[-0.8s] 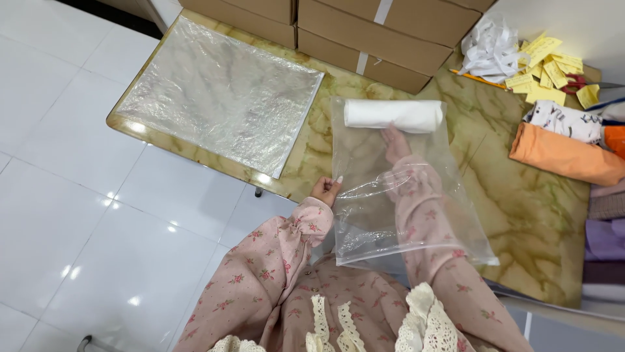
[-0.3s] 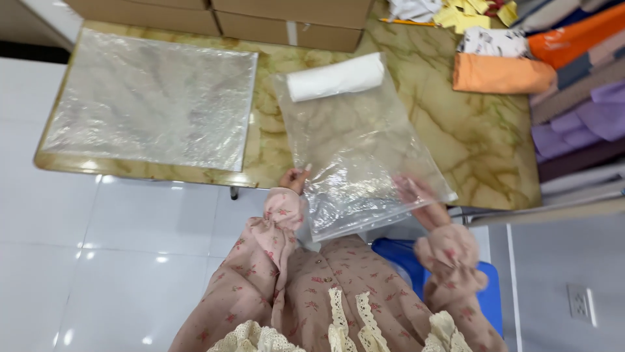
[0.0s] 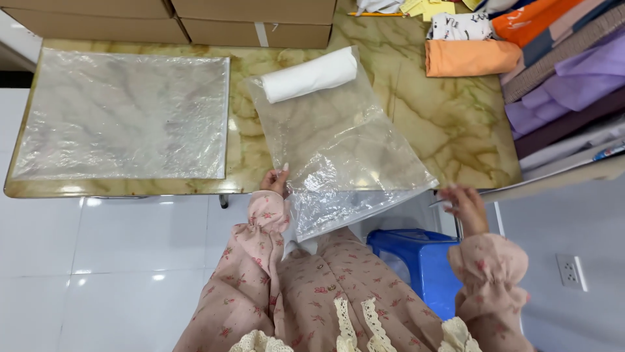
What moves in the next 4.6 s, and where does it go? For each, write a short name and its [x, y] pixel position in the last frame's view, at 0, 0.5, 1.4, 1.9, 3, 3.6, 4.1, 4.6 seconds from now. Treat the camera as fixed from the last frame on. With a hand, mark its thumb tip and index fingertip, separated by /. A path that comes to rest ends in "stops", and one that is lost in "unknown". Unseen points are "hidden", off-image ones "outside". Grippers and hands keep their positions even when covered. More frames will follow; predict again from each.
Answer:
clear plastic zip bag: [334, 145] [330, 143] [321, 148] [324, 146] [326, 145] [321, 147] stops
rolled white cloth: [310, 75] [310, 82] [313, 89] [313, 89] [313, 89] [313, 89] [313, 89] [320, 108]
left hand: [287, 165]/[284, 174] [270, 216]/[271, 220] [415, 195]/[406, 211] [396, 189]/[395, 205] [256, 212]/[257, 220] [250, 158]/[252, 169] [261, 169]/[258, 167] [258, 166]/[250, 169]
right hand: [452, 184]/[451, 185] [423, 169]/[428, 173] [401, 183]/[402, 201] [400, 176]/[396, 194] [432, 177]/[445, 198] [384, 152]/[382, 160] [385, 158]/[387, 162] [380, 169]/[388, 172]

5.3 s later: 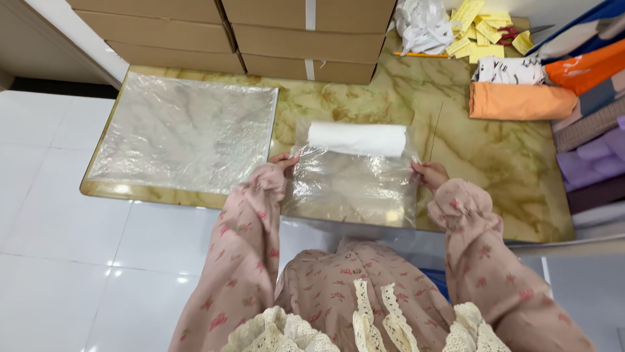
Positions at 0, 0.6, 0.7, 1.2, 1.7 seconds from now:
clear plastic zip bag: [353, 176] [379, 164] [389, 142] [408, 74] [359, 147]
rolled white cloth: [356, 139] [389, 113] [399, 95] [412, 57] [373, 158]
left hand: [300, 160]/[294, 161] [303, 105]/[301, 111] [305, 87]/[303, 93] [307, 66]/[304, 76] [300, 179]/[299, 183]
right hand: [412, 161]/[414, 166] [475, 112]/[475, 121] [488, 93]/[490, 101] [515, 72]/[513, 79] [436, 182]/[436, 181]

